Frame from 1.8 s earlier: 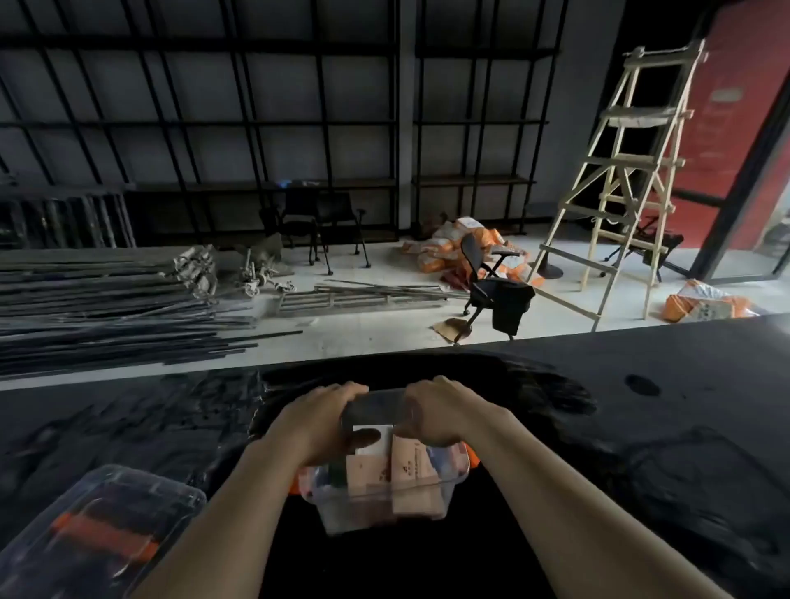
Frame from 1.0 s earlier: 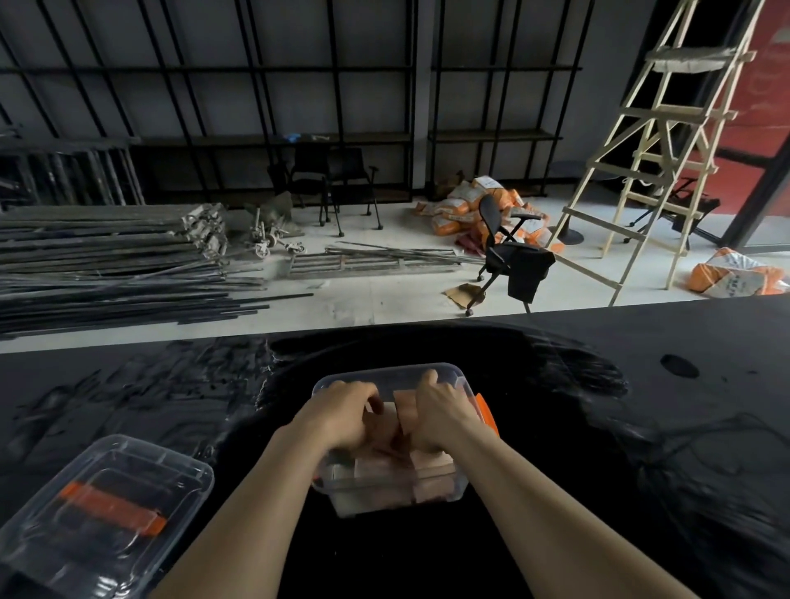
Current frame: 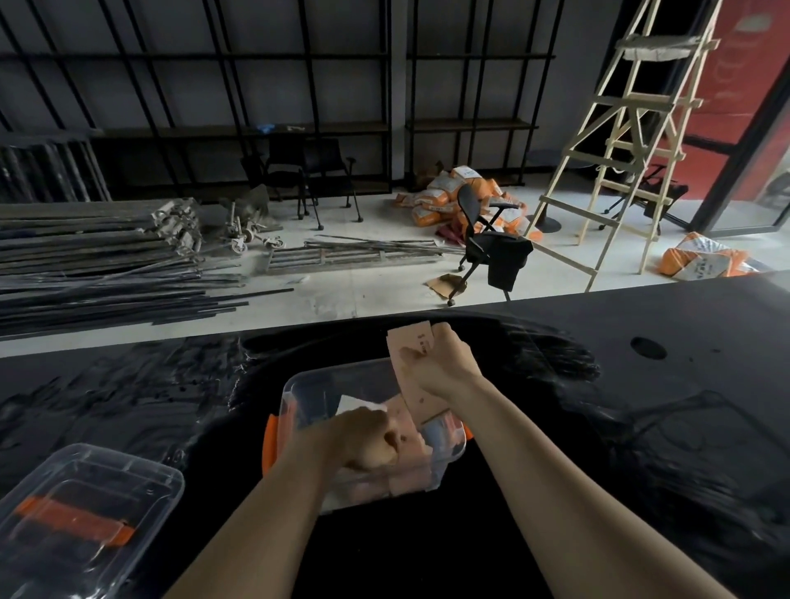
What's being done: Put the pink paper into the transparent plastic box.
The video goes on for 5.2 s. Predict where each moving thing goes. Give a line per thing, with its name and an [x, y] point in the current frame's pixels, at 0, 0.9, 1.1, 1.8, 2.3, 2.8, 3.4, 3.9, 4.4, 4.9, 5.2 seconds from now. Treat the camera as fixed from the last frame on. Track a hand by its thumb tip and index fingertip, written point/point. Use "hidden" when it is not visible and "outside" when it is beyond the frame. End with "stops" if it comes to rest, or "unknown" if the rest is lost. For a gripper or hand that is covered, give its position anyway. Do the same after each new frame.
stack of pink paper: [416, 371] [429, 369] [427, 369] [414, 353] [398, 332] [426, 348] [436, 355] [432, 329] [370, 341] [373, 334] [384, 314]
left hand: [388, 454]/[392, 457] [390, 433]/[413, 397] [383, 433]/[400, 403] [350, 352]/[341, 319] [353, 332]/[338, 323] [400, 365]/[402, 353] [398, 460]/[400, 430] [367, 315]/[355, 304] [357, 260]/[382, 303] [362, 308]/[358, 275] [339, 298]/[348, 293]
right hand: [408, 348]/[426, 341] [420, 347]/[438, 338] [419, 347]/[436, 340] [409, 331]/[411, 339] [416, 334]/[411, 329] [432, 325]/[429, 324] [443, 327]/[440, 326] [447, 310]/[435, 314] [379, 321]/[366, 295] [370, 320]/[371, 308] [388, 297]/[409, 286]

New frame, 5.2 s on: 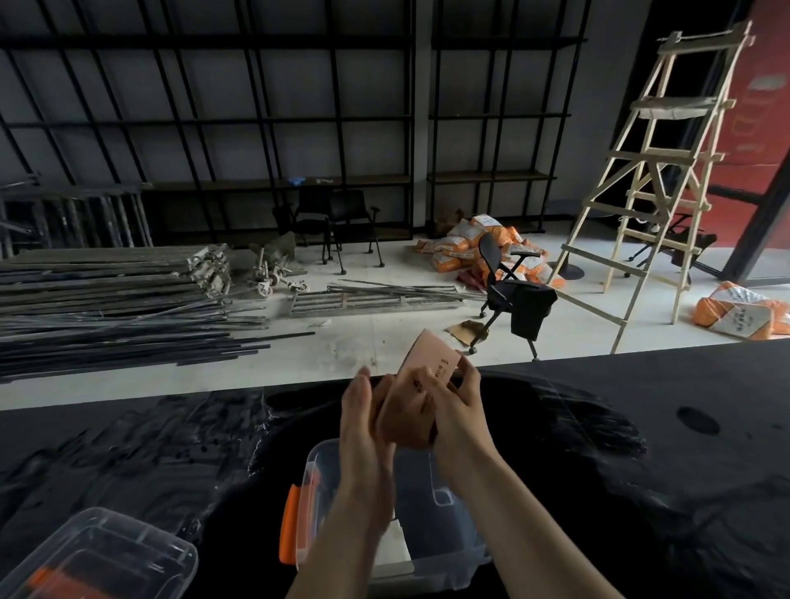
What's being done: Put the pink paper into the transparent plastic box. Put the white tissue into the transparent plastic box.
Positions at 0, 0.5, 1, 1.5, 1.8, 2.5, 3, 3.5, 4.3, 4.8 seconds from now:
stack of pink paper: [417, 390] [401, 398] [405, 403] [406, 406] [411, 403] [428, 511] [442, 519] [442, 527] stops
white folded tissues: [394, 548] [394, 548] [394, 548] [394, 548] [394, 548] [394, 548] hidden hidden [400, 561] [372, 494]
left hand: [372, 373]/[379, 364] [379, 365]/[359, 358] [396, 372]/[381, 380] [407, 410]/[397, 393] [417, 398]/[418, 393] [416, 490]/[428, 496] [436, 505]/[413, 498] [423, 537]/[420, 519] [397, 566]/[383, 540] [359, 472]/[371, 457]
right hand: [420, 369]/[440, 356] [402, 370]/[413, 362] [413, 427]/[418, 375] [411, 405]/[408, 395] [414, 383]/[405, 388] [454, 449]/[453, 428] [474, 474]/[458, 427] [470, 479]/[453, 435] [460, 462]/[453, 429] [380, 458]/[380, 435]

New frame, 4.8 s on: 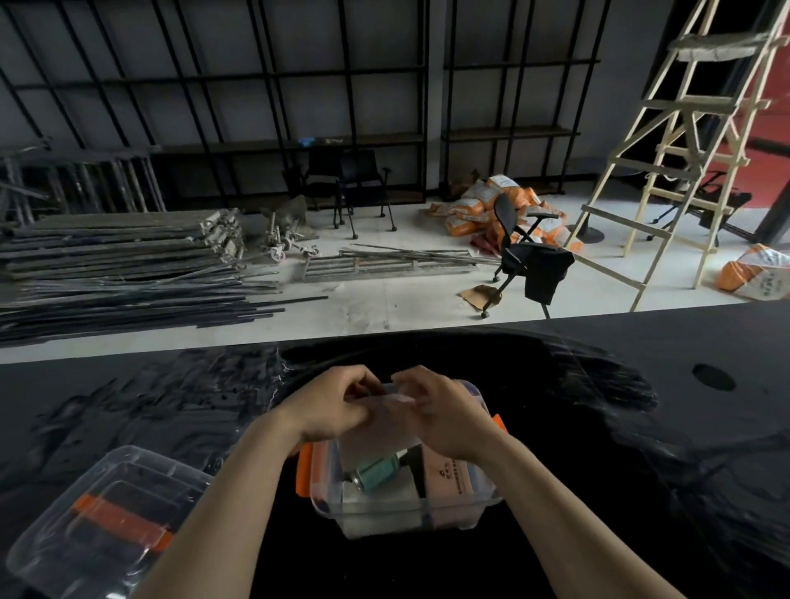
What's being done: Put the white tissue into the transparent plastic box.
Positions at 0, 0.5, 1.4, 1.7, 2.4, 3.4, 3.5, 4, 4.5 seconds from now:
white folded tissues: [381, 426] [428, 379] [431, 389] [430, 386] [437, 383] [422, 400] [413, 393] [391, 375] [392, 388]
small green bottle with white cap: [378, 471] [392, 453] [393, 453] [393, 453] hidden [362, 454] stops
left hand: [371, 415]/[382, 401] [388, 475]/[396, 475] [384, 479]/[400, 435] [382, 473]/[393, 418] [392, 466]/[411, 457] [401, 416]/[403, 420] [390, 383]/[390, 385] [371, 375]/[372, 378] [368, 381]/[355, 379]
right hand: [391, 402]/[391, 382] [436, 369]/[436, 366] [444, 380]/[443, 373] [444, 379]/[443, 372] [449, 374]/[448, 375] [443, 374]/[443, 372] [445, 376]/[439, 371] [423, 348]/[405, 373] [397, 383]/[398, 384]

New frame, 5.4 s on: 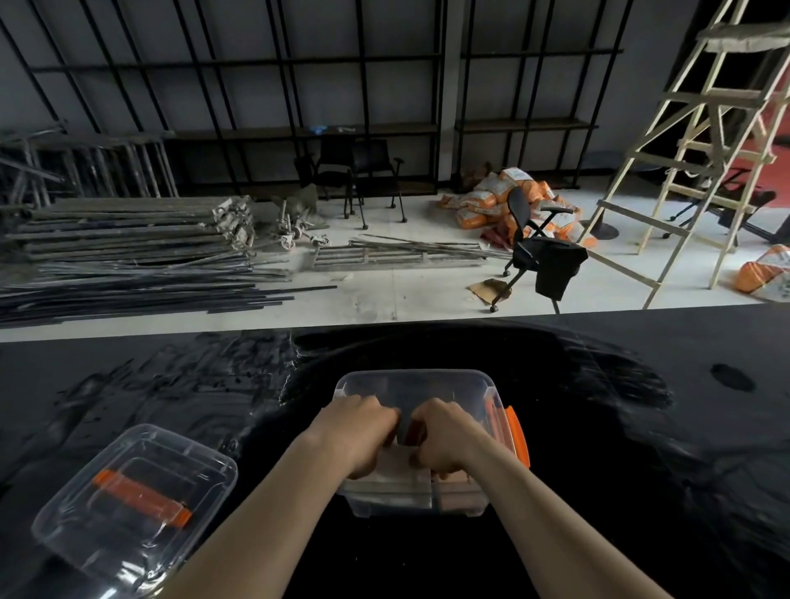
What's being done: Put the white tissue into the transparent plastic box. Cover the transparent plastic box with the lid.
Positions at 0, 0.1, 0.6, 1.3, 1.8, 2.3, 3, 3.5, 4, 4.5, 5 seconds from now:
transparent plastic box with orange latches: [422, 445] [422, 445] [422, 445] [422, 445] [421, 445] [415, 446] [412, 431] stops
transparent lid with orange handle: [142, 499] [142, 499] [142, 499] [142, 499] [142, 499] [142, 499] [134, 506] [169, 495] [130, 350] [300, 317] [426, 397]
white folded tissues: [395, 467] [393, 469] [399, 483] stops
left hand: [359, 441]/[381, 433] [358, 438]/[378, 433] [366, 448]/[380, 448] [377, 460]/[379, 459] [384, 444]/[387, 456] [351, 404]/[338, 392] [22, 519]/outside [68, 505]/[49, 492] outside [169, 335]/[187, 308] [366, 382]/[350, 345]
right hand: [416, 456]/[410, 440] [414, 456]/[407, 439] [417, 457]/[410, 446] [425, 466]/[414, 464] [434, 390]/[419, 394] [484, 394]/[481, 383] [155, 460]/[180, 458] [187, 497]/[238, 469] [204, 329]/[205, 315] [408, 287]/[394, 278] [511, 373]/[515, 398]

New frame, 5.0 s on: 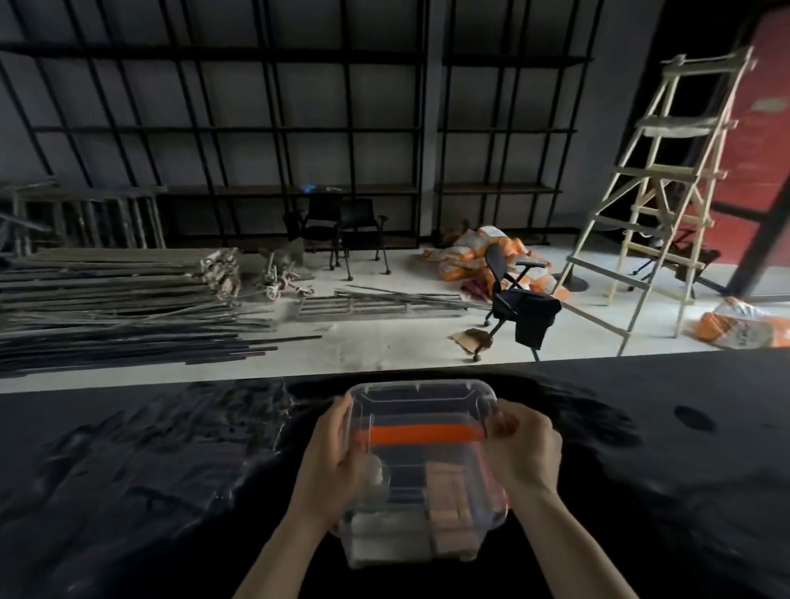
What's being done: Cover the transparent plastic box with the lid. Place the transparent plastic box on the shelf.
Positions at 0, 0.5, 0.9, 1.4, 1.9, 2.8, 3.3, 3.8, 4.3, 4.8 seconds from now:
transparent plastic box with orange latches: [417, 497] [417, 497] [417, 497] [417, 497] [411, 502] [419, 495] [582, 452] outside hidden hidden
transparent lid with orange handle: [420, 440] [414, 459] [412, 462] [415, 466] [409, 468] [422, 460] [603, 409] outside hidden hidden
stack of pink paper: [448, 499] [448, 499] [448, 499] [448, 499] [448, 499] [462, 497] [641, 471] outside hidden hidden
white folded tissues: [390, 535] [390, 535] [390, 535] [390, 535] [390, 535] [397, 530] [547, 475] outside hidden hidden
small green bottle with white cap: [372, 479] [372, 479] [372, 479] [372, 479] [372, 479] [380, 483] [536, 423] hidden hidden hidden
left hand: [366, 425]/[350, 390] [342, 445]/[345, 414] [354, 436]/[342, 433] [375, 448]/[351, 412] [351, 451]/[335, 479] [375, 460]/[353, 429] [557, 406]/[540, 372] outside unknown
right hand: [496, 414]/[501, 437] [483, 436]/[480, 430] [476, 435]/[479, 433] [475, 443]/[482, 435] [467, 457]/[479, 471] [469, 437]/[477, 436] [656, 413]/[664, 414] outside unknown

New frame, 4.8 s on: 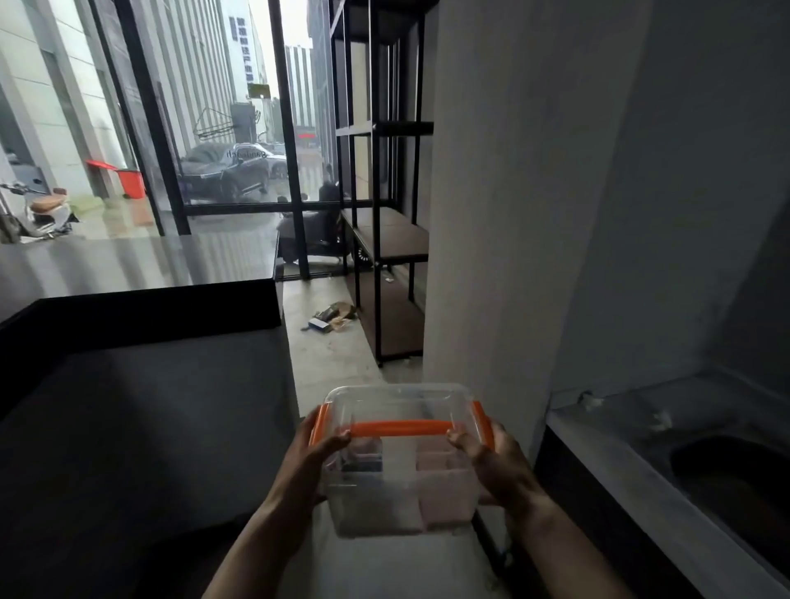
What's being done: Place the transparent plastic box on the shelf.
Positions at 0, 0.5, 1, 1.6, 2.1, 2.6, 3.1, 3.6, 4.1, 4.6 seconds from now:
transparent plastic box with orange latches: [402, 471] [374, 334] [374, 259] [344, 225] [318, 205] [329, 194] [363, 198] [367, 214] [369, 221] [369, 221]
transparent lid with orange handle: [400, 429] [375, 312] [374, 247] [342, 217] [316, 199] [329, 190] [367, 194] [372, 212] [373, 221] [372, 219]
stack of pink paper: [444, 490] [399, 346] [389, 268] [357, 229] [327, 207] [335, 197] [353, 208] [369, 218] [370, 226] [370, 225]
white folded tissues: [377, 504] [362, 353] [365, 272] [340, 233] [314, 212] [325, 200] [358, 202] [363, 216] stops
left hand: [352, 439]/[335, 400] [348, 310]/[333, 302] [357, 239]/[347, 239] [330, 213]/[321, 212] [306, 195]/[301, 195] [321, 187]/[319, 186] [362, 196]/[366, 192] [368, 216]/[373, 214] [366, 224]/[374, 222] [373, 211]/[376, 215]
right hand: [450, 427]/[472, 405] [405, 312]/[420, 308] [395, 249]/[405, 248] [355, 213]/[360, 216] [328, 198]/[333, 200] [340, 190]/[346, 192] [374, 197]/[384, 201] [374, 214]/[381, 218] [374, 223]/[382, 228] [377, 217]/[386, 222]

